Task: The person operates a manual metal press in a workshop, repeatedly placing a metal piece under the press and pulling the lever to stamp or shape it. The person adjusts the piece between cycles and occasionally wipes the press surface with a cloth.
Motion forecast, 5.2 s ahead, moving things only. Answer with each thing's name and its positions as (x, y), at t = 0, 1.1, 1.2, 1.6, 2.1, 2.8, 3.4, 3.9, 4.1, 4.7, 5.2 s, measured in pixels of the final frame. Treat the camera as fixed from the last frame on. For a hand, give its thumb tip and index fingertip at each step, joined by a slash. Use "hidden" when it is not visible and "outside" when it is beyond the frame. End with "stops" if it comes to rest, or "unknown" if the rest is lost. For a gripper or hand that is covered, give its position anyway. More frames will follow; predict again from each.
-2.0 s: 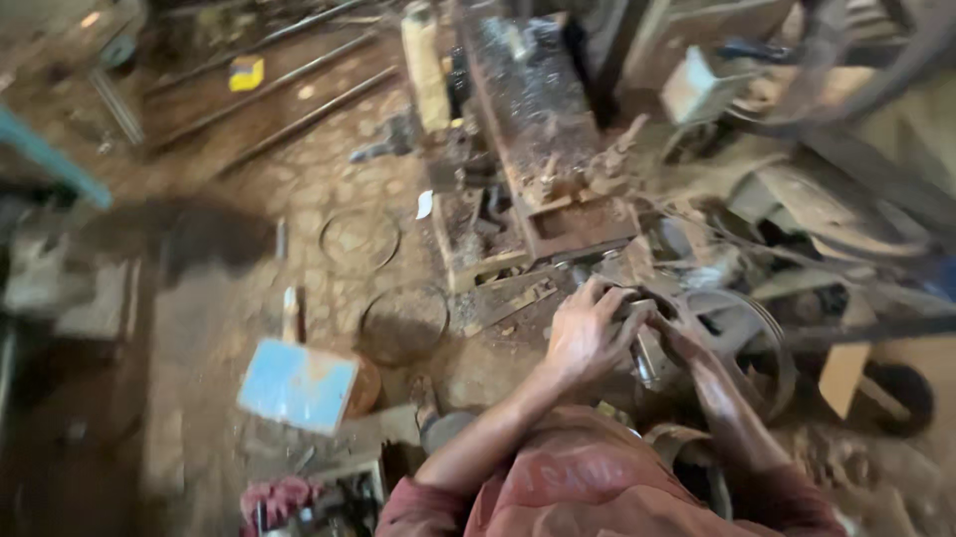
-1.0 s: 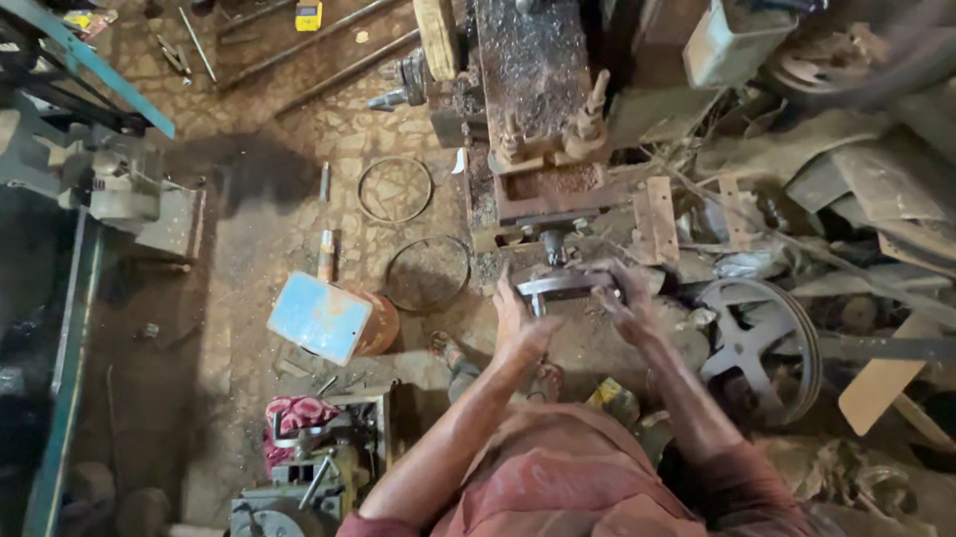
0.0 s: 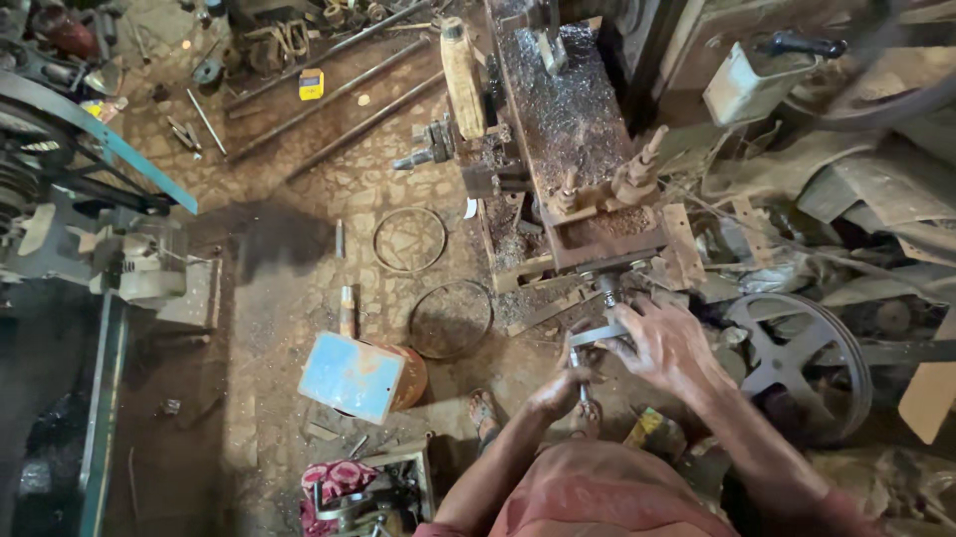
metal handwheel with crank handle: (606, 333) (626, 333) (631, 335) (645, 326) (682, 337) (633, 347) (681, 331) (679, 368) (678, 379) (660, 372) (640, 358)
left hand: (596, 380)/(588, 323) (611, 356)/(619, 329) (615, 344)/(625, 331) (621, 355)/(632, 307) (666, 347)/(677, 323) (628, 370)/(648, 333) (675, 344)/(671, 311) (655, 391)/(679, 345) (649, 408)/(681, 366) (449, 159)/(437, 127) (468, 119)/(488, 77)
right hand: (612, 343)/(617, 312) (641, 340)/(657, 295) (639, 337)/(663, 293) (667, 309)/(672, 291) (710, 314)/(703, 303) (664, 319)/(662, 312) (696, 320)/(686, 296) (710, 341)/(713, 325) (709, 341)/(715, 330) (691, 369)/(728, 362) (651, 348)/(689, 342)

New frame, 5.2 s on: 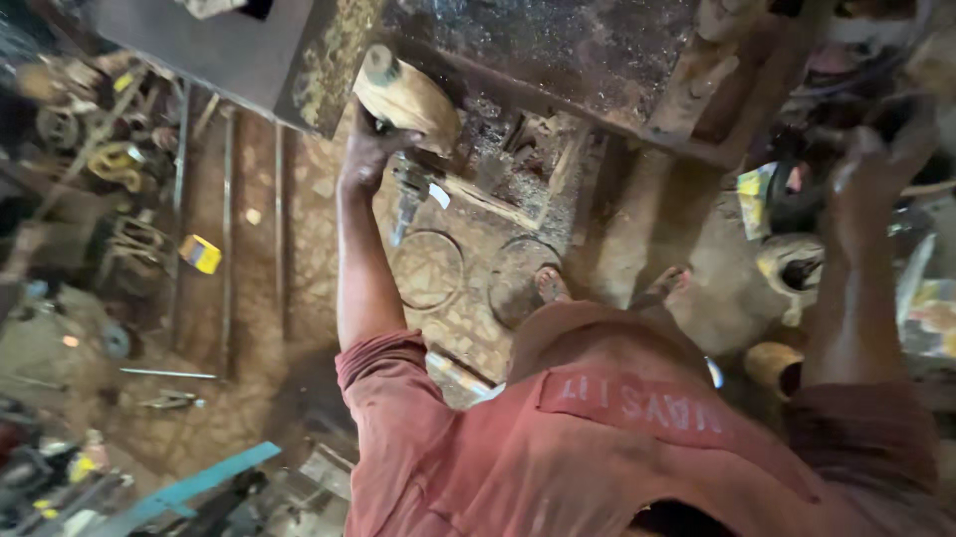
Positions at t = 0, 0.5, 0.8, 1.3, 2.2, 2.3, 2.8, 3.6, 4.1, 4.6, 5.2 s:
metal handwheel with crank handle: (851, 157) (825, 160) (816, 162) (830, 156) (838, 142) (836, 142) (834, 146) (861, 138) (852, 148) (850, 143) (840, 143)
yellowish plastic oil bottle: (408, 100) hidden hidden hidden hidden hidden hidden hidden (397, 232) (396, 124) (395, 119)
left hand: (427, 134)/(388, 75) (264, 24)/outside (269, 8)/outside (272, 5)/outside unknown
right hand: (855, 137)/(895, 92) (844, 132)/(851, 112) (834, 144)/(837, 127) (834, 154)/(837, 142) (822, 184)/(829, 168) (819, 185)/(826, 168) (804, 188)/(812, 169) (905, 90)/(904, 69) (863, 89)/(860, 79) (892, 111)/(889, 95) (831, 146)/(870, 124)

